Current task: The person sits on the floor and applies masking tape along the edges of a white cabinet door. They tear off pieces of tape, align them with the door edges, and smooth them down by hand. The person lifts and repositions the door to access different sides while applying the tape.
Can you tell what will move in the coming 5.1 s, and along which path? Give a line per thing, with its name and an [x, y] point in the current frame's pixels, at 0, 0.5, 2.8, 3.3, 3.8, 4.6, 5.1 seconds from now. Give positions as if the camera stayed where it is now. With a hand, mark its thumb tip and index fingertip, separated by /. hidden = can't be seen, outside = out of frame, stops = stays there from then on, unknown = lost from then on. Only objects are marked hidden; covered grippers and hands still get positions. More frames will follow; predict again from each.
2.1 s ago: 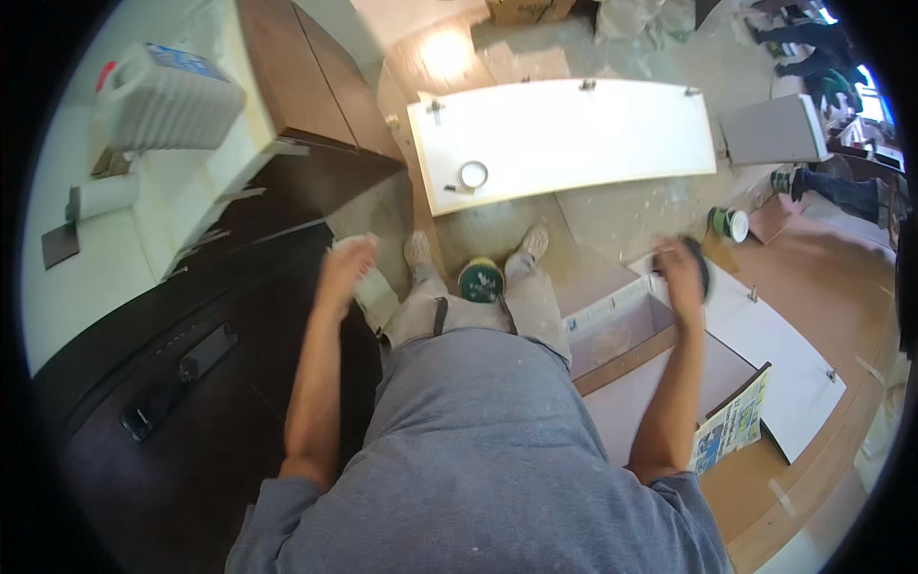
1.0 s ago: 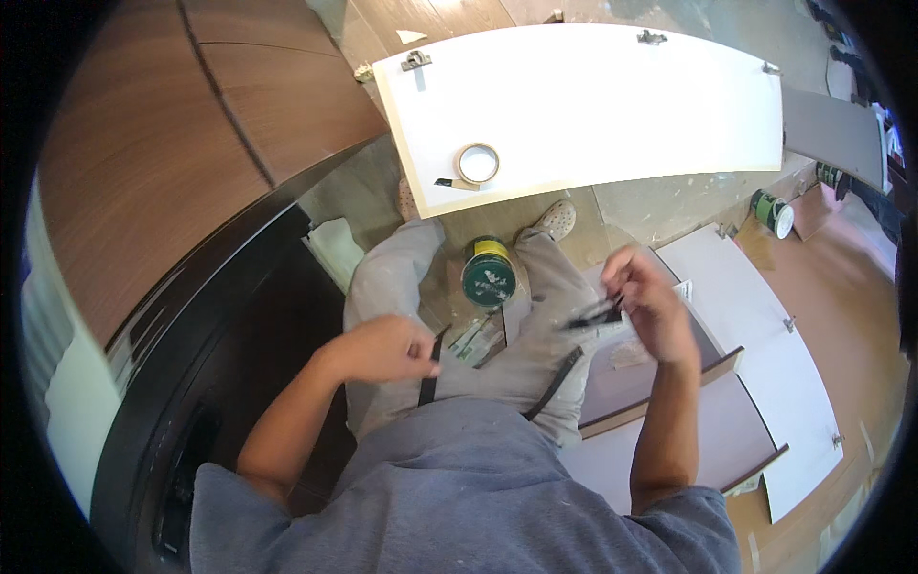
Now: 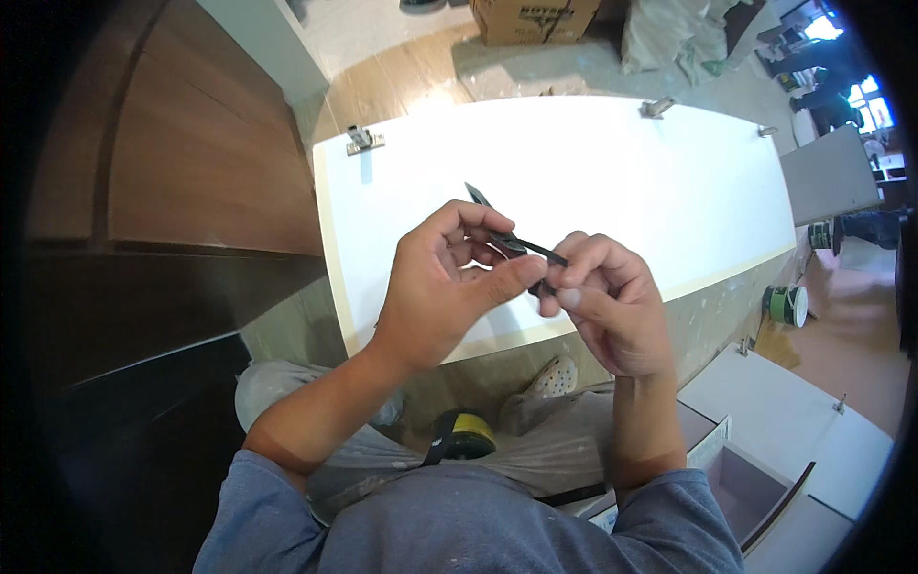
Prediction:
black face mask: [505, 240] [523, 275] hidden hidden hidden hidden hidden
left hand: [535, 266]/[512, 229] [486, 286]/[495, 223] unknown
right hand: [569, 293]/[568, 275] [569, 317]/[569, 297] unknown

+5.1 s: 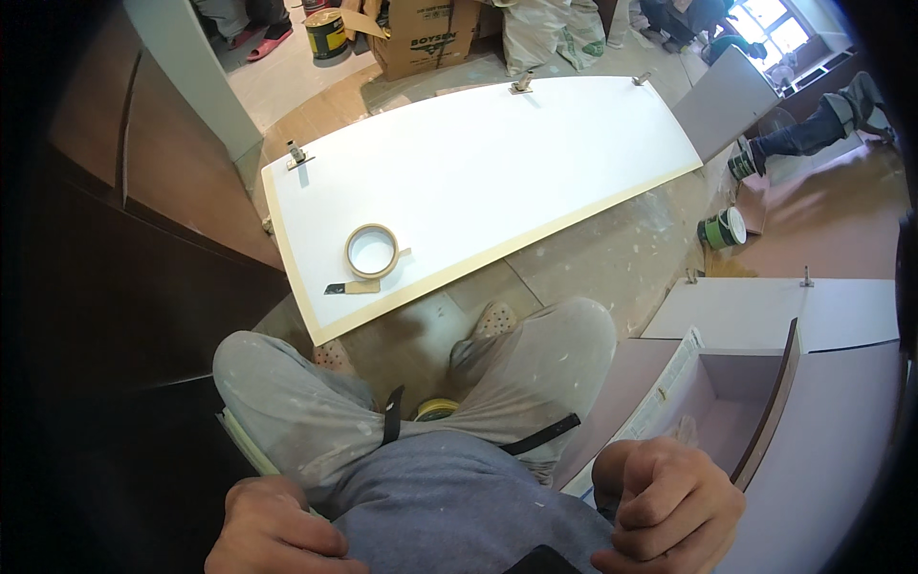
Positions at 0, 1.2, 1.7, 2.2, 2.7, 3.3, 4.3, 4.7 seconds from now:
white cabinet door with hinges: [480, 184] [480, 184] [480, 184] [480, 184] [480, 184] [480, 184] [506, 190] [570, 132]
masking tape roll: [372, 251] [372, 251] [475, 189] [700, 393] [700, 392] [700, 392] hidden hidden
small blade with taped handle: [353, 287] [353, 292] [328, 275] [482, 256] [635, 355] [698, 386] hidden hidden
left hand: outside [342, 297]/[339, 279] [324, 287]/[319, 286] [463, 274]/[460, 265] [597, 352]/[610, 287] [373, 249]/[361, 190] [446, 106]/[414, 117] [453, 6]/[406, 37]
right hand: outside [453, 288]/[444, 266] [494, 229]/[493, 231] [688, 383]/[697, 382] [653, 365]/[657, 354] [699, 393]/[702, 392] [648, 193]/[635, 200] [751, 139]/[731, 129]

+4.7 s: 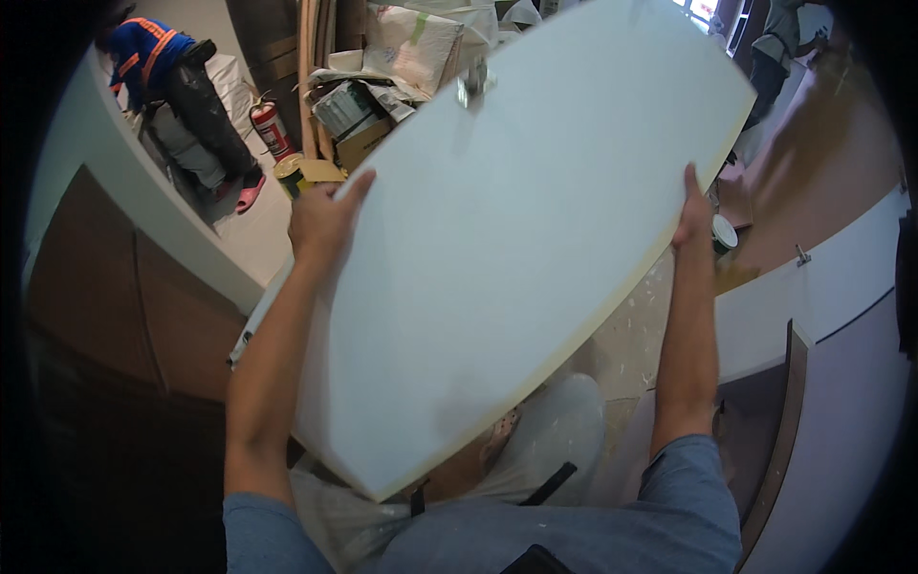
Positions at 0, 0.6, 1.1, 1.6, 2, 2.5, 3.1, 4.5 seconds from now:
white cabinet door with hinges: [516, 244] [587, 10] hidden outside [435, 142] [465, 210] [450, 245] [448, 271]
left hand: [373, 177]/[348, 212] [249, 143]/[259, 223] [393, 269]/[407, 279] [264, 211]/[327, 116] [525, 316]/[538, 292] [493, 304]/[515, 297] [420, 315]/[440, 312] [403, 334]/[419, 330]

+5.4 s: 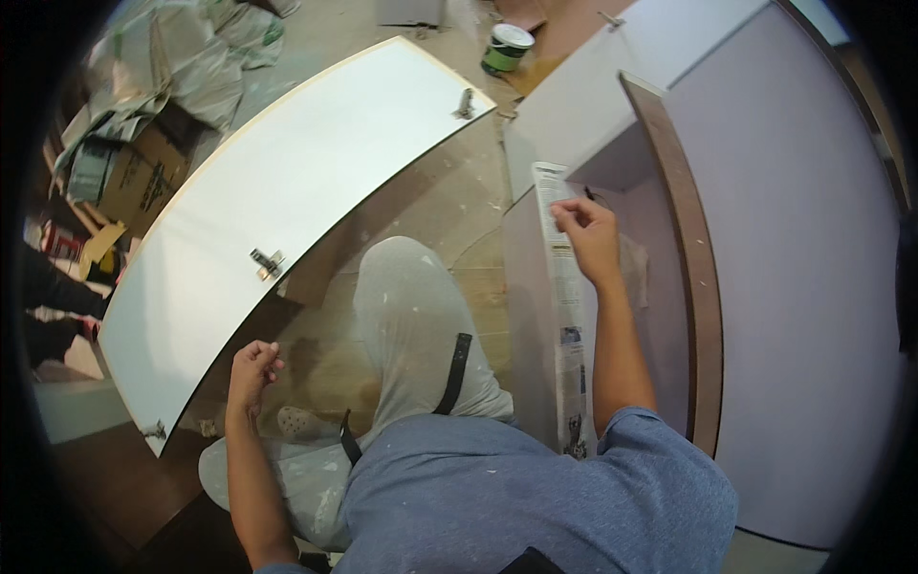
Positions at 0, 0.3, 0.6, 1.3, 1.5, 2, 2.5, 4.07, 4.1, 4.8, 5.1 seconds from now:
masking tape roll: hidden [599, 216] [597, 209] [530, 204] [332, 243] [141, 376] [143, 352] [130, 349] [133, 350] [148, 331] [155, 306]
small blade with taped handle: [590, 195] [590, 195] [596, 195] [544, 227] [527, 237] [484, 264] hidden [296, 146] [294, 149] [268, 156] [287, 188]
left hand: [274, 345]/[274, 355] [287, 341]/[289, 346] [283, 346]/[284, 348] [334, 372]/[331, 361] [317, 327]/[312, 290] [130, 380]/[134, 361] [131, 364]/[139, 353] [126, 358]/[130, 345] [128, 354]/[133, 342] [144, 346]/[149, 338] [148, 318]/[157, 302]
right hand: [555, 213]/[555, 210] [604, 221]/[615, 212] [594, 207]/[601, 200] [534, 227]/[543, 217] [373, 279]/[369, 257] [464, 270]/[458, 274] [457, 316]/[464, 320] [315, 162]/[309, 152] [316, 157]/[310, 147] [269, 179]/[267, 156] [144, 289]/[138, 281]

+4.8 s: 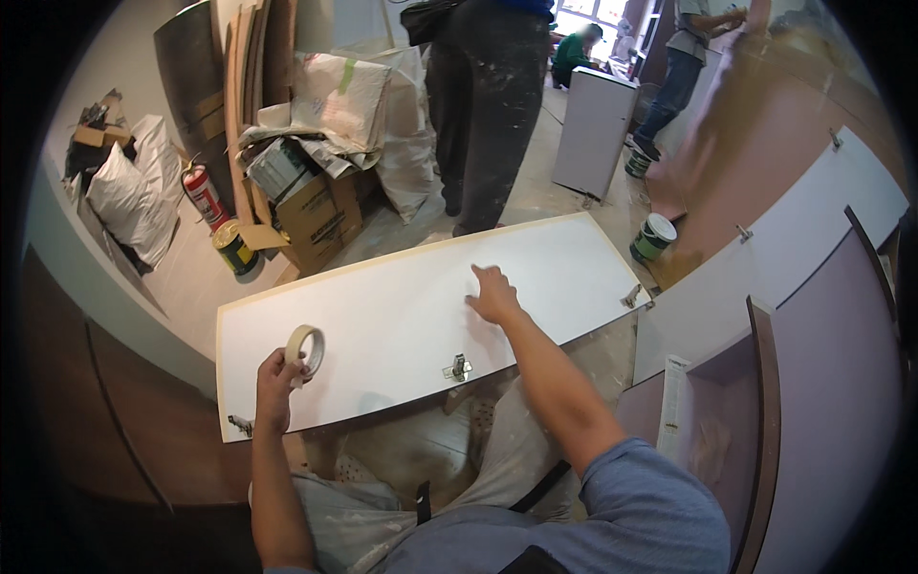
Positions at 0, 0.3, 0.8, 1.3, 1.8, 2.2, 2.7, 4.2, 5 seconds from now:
white cabinet door with hinges: [430, 319] [430, 319] [430, 319] [430, 319] [430, 319] [406, 330] [420, 321] stops
masking tape roll: [304, 352] [348, 345] [350, 313] [341, 346] [335, 340] [605, 279] [592, 346] [383, 383] [361, 363]
small blade with taped handle: [475, 277] [486, 309] stops
left hand: [296, 361]/[301, 358] [339, 351]/[346, 341] [310, 322]/[317, 319] [315, 336]/[316, 334] [241, 361]/[238, 352] [206, 404]/[204, 418] [218, 419]/[224, 420] [348, 367]/[352, 368] [333, 364]/[339, 361]
right hand: [465, 295]/[467, 274] [353, 328]/[338, 313] [364, 310]/[357, 302] [348, 352]/[343, 332] [339, 330]/[332, 322] [605, 251]/[609, 243] [605, 310]/[596, 317] [389, 389]/[373, 355] [372, 371]/[352, 332]

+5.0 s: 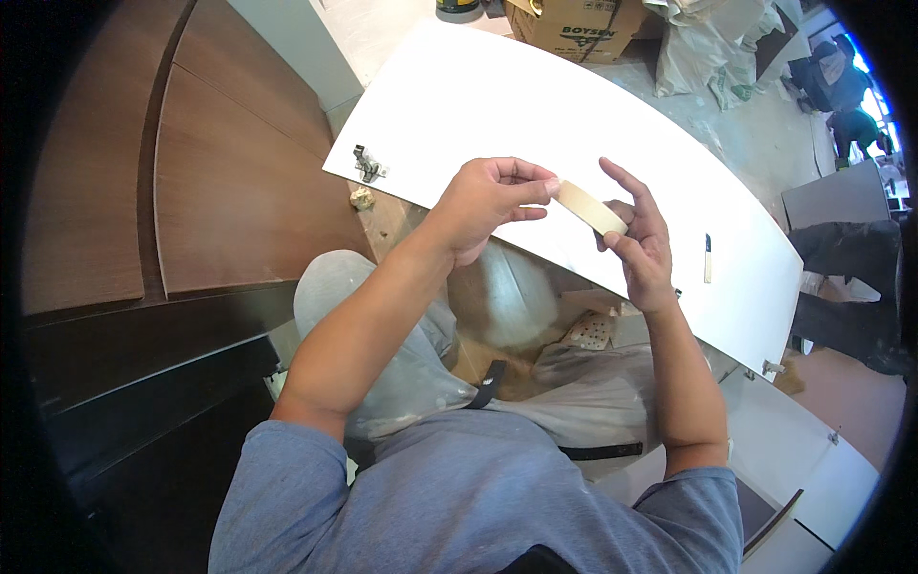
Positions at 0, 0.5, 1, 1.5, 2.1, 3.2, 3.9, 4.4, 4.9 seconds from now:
masking tape roll: [591, 211] [580, 217] [574, 218] [564, 219] [549, 226] [533, 210] [554, 212] [493, 222] [450, 188]
left hand: [557, 183]/[558, 180] [553, 191]/[551, 188] [550, 193]/[544, 187] [533, 197]/[530, 191] [520, 196]/[514, 194] [497, 174]/[492, 173] [475, 160]/[472, 155] [360, 141]/[361, 142] [349, 150]/[350, 150]
right hand: [605, 238]/[606, 166] [594, 227]/[586, 183] [579, 227]/[569, 194] [567, 231]/[561, 193] [552, 236]/[550, 190] [559, 218]/[540, 202] [554, 212]/[554, 226] [489, 215]/[494, 222] [440, 197]/[439, 190]

